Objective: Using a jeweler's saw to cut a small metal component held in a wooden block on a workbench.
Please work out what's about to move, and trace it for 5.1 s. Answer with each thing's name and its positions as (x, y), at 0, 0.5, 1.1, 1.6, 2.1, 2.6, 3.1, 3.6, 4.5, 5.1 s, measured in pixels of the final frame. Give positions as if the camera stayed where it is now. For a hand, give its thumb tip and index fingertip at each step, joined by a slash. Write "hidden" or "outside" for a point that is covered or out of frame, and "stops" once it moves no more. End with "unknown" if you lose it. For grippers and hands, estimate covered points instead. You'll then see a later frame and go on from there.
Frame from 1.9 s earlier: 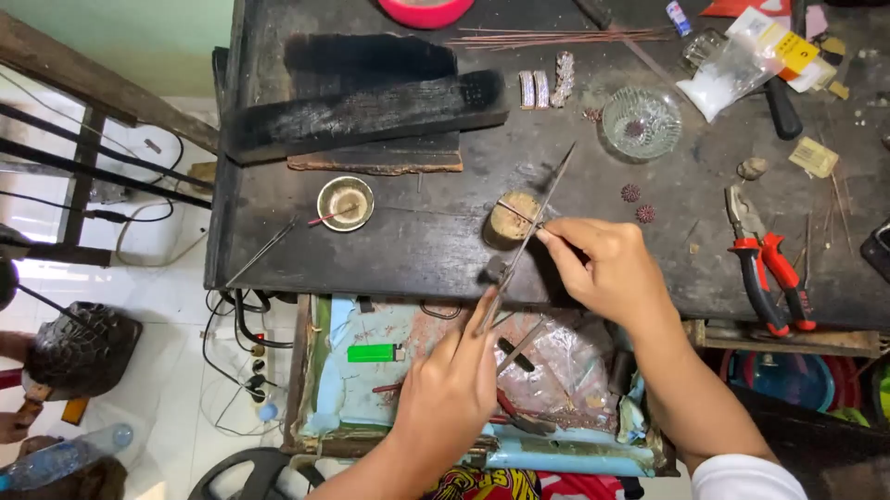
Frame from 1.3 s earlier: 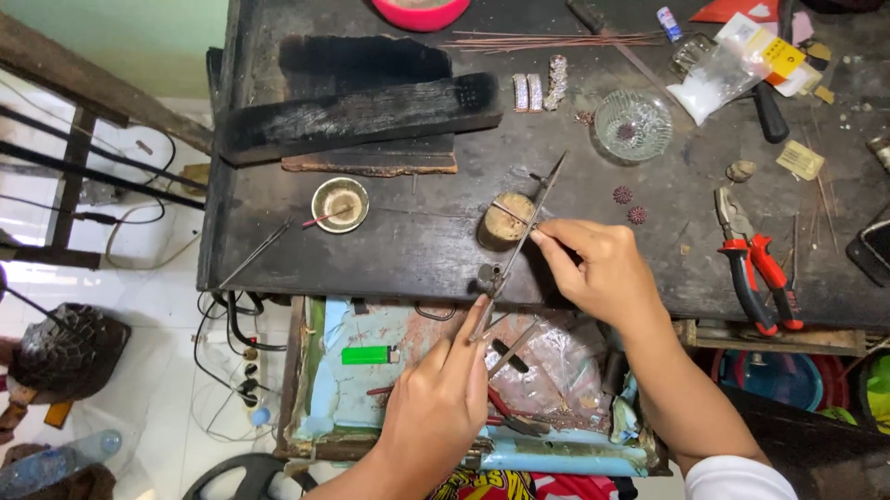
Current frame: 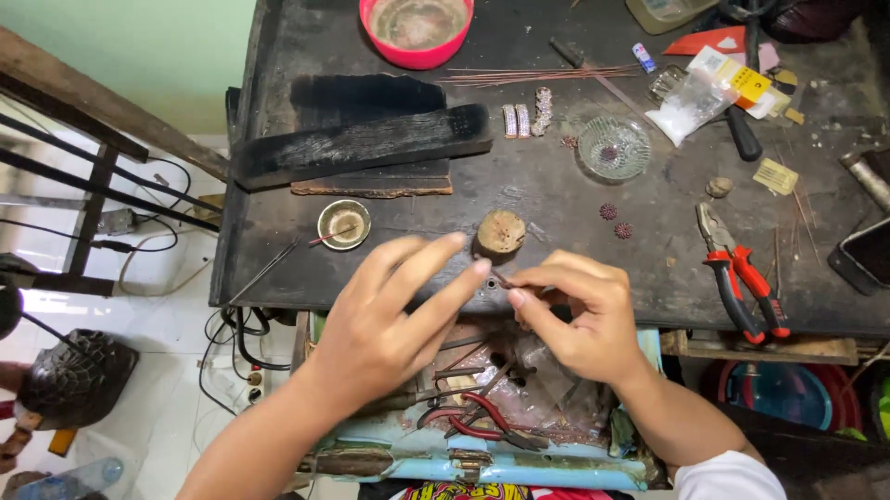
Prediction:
bunch of thin metal rods: (505, 281) (494, 282) (494, 287) (499, 293) (502, 293) (498, 291) (501, 292) (499, 299) (491, 288) (491, 278)
left hand: (462, 301)/(480, 267) (469, 285)/(485, 271) (471, 282)/(481, 284) (483, 293)/(488, 293) (500, 305)/(499, 300) (499, 302)/(504, 306) (511, 311)/(505, 306) (493, 304)/(495, 299) (483, 291)/(481, 280) (469, 285)/(480, 281)

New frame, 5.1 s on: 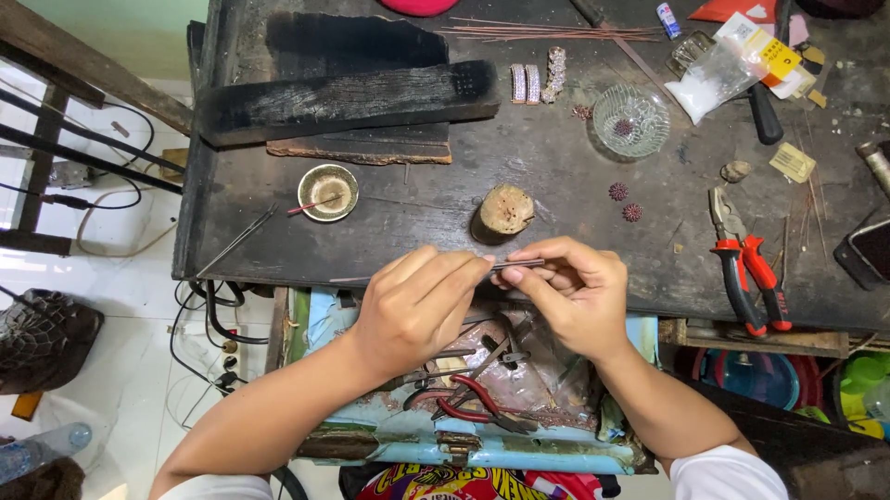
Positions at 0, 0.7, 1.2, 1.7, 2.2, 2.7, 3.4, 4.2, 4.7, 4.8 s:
jeweler's saw: (434, 356) (434, 356) (434, 356) (434, 356) (434, 356) (434, 356) (409, 359) (526, 288) (542, 280) (541, 279)
bunch of thin metal rods: (498, 264) (491, 266) (487, 271) (443, 237) (453, 214) (469, 184) (484, 179) (475, 183) stops
left hand: (475, 272)/(488, 268) (470, 271)/(482, 270) (472, 273)/(480, 272) (574, 372)/(552, 356) unknown
right hand: (511, 272)/(516, 257) (500, 264)/(498, 265) (496, 266)/(493, 270) (518, 250)/(512, 251) (533, 238)/(529, 242) (565, 222)/(561, 228) (555, 226)/(553, 219) (549, 230)/(547, 235) stops

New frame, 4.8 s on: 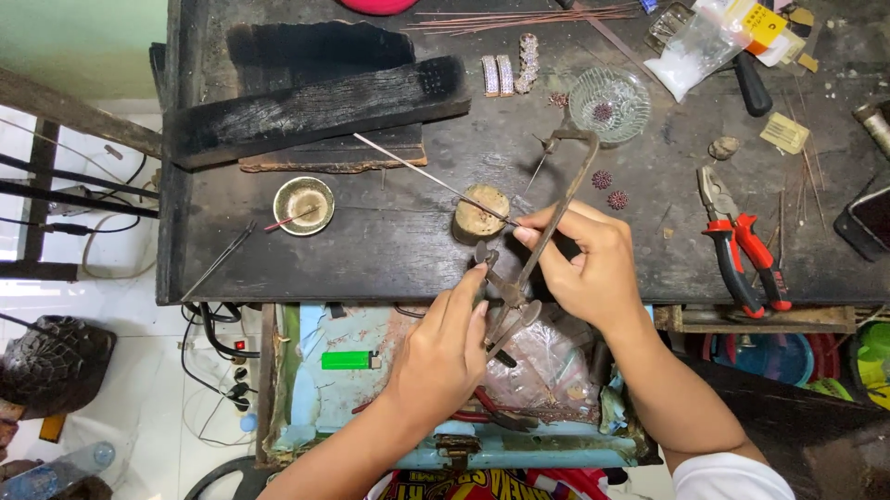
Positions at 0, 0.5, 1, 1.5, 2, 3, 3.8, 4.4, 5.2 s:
jeweler's saw: (517, 278) (512, 282) (490, 308) (472, 266) (482, 256) (481, 267) (470, 282) (473, 279) (464, 292)
left hand: (478, 309)/(483, 270) (478, 317)/(478, 277) (458, 372)/(453, 323) (456, 330)/(458, 295) (464, 324)/(464, 284) (460, 322)/(465, 285) (455, 355)/(451, 305) (458, 341)/(458, 298) (447, 367)/(443, 314)

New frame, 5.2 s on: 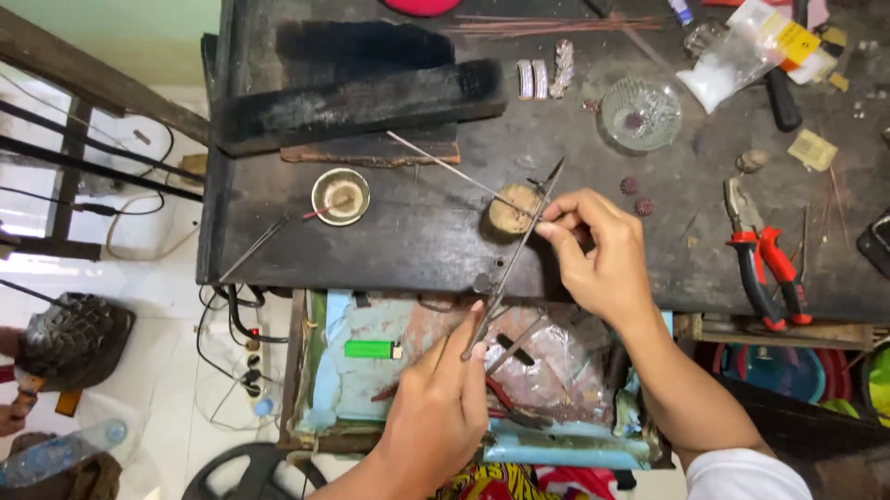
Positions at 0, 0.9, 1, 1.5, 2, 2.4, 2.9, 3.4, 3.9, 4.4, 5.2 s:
jeweler's saw: (501, 285) (514, 259) (502, 283) (523, 253) (512, 277) (512, 280) (522, 257) (508, 282) (520, 244) (507, 280) (508, 275)
left hand: (476, 357)/(474, 306) (496, 322)/(491, 285) (480, 359)/(479, 316) (499, 318)/(498, 273) (487, 347)/(483, 300) (490, 354)/(484, 305) (494, 326)/(492, 281) (485, 357)/(481, 314) (496, 307)/(498, 269) (488, 359)/(480, 306) (489, 343)/(483, 294)

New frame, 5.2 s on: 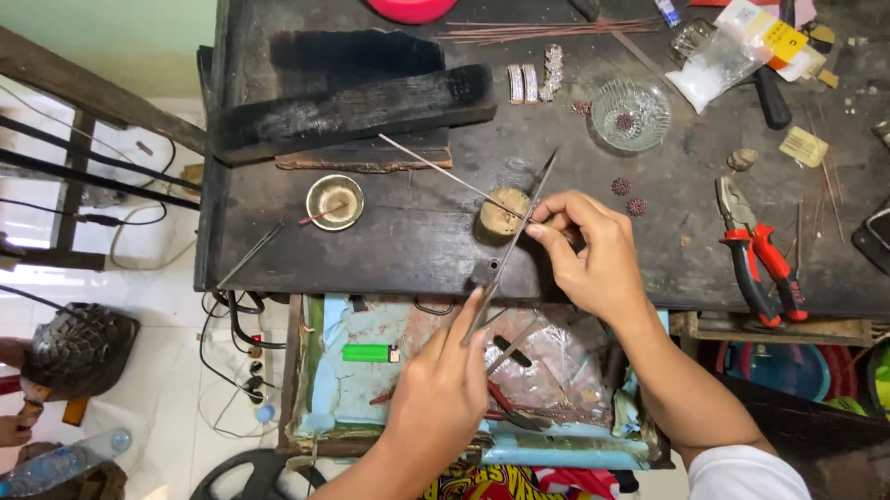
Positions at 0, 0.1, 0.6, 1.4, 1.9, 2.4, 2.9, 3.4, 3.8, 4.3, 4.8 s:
jeweler's saw: (498, 274) (514, 249) (501, 265) (502, 275) (435, 372) (482, 334) stops
bunch of thin metal rods: (459, 181) (459, 179) (457, 181) (459, 182) (501, 130) (439, 252) (489, 286) (497, 291) (503, 294) (499, 288) (489, 282)
left hand: (483, 343)/(476, 293) (494, 313)/(491, 269) (481, 342)/(476, 293) (481, 344)/(476, 299) (416, 414)/(433, 399) (449, 335)/(479, 304) (471, 290)/(478, 283) (474, 289)/(487, 289) (483, 300)/(488, 295) (492, 304)/(492, 295) (475, 284)/(480, 282)
right hand: (534, 225)/(538, 225) (534, 223)/(538, 225) (534, 224)/(538, 226) (533, 225)/(537, 227) (564, 205)/(564, 197) (537, 298)/(533, 293) (513, 291)/(512, 291) (520, 290)/(515, 290) (522, 292)/(519, 290) (509, 287)/(508, 282) (492, 293)/(491, 273)

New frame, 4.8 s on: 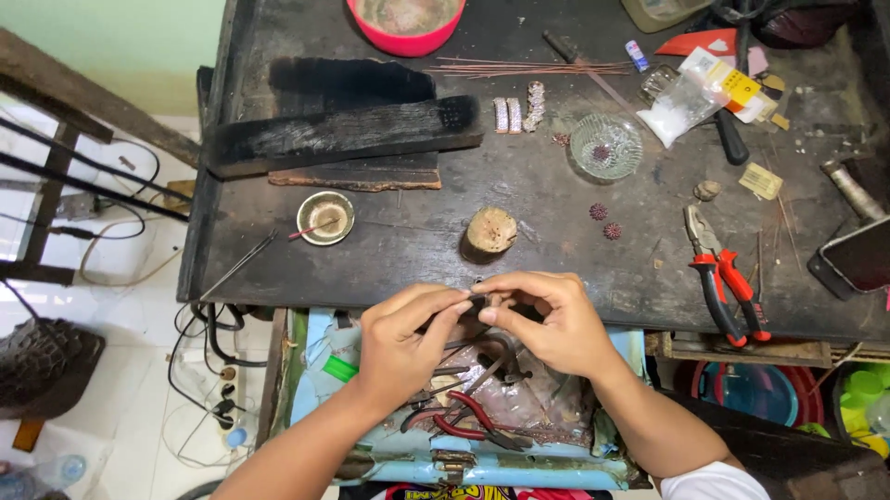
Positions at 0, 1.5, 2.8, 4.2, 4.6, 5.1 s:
bunch of thin metal rods: (477, 300) (466, 300) (468, 302) (474, 280) (479, 282) (485, 308)
black smartphone: (858, 257) (858, 257) (858, 257) outside outside outside
left hand: (463, 302)/(468, 299) (470, 317)/(460, 292) (453, 310)/(456, 299) (460, 291)/(456, 284) (464, 294)/(456, 287) (479, 317)/(473, 309)
right hand: (479, 311)/(478, 291) (475, 306)/(478, 290) (471, 314)/(474, 296) (797, 216)/(857, 217) (642, 243)/(657, 216) (487, 311)/(481, 314)

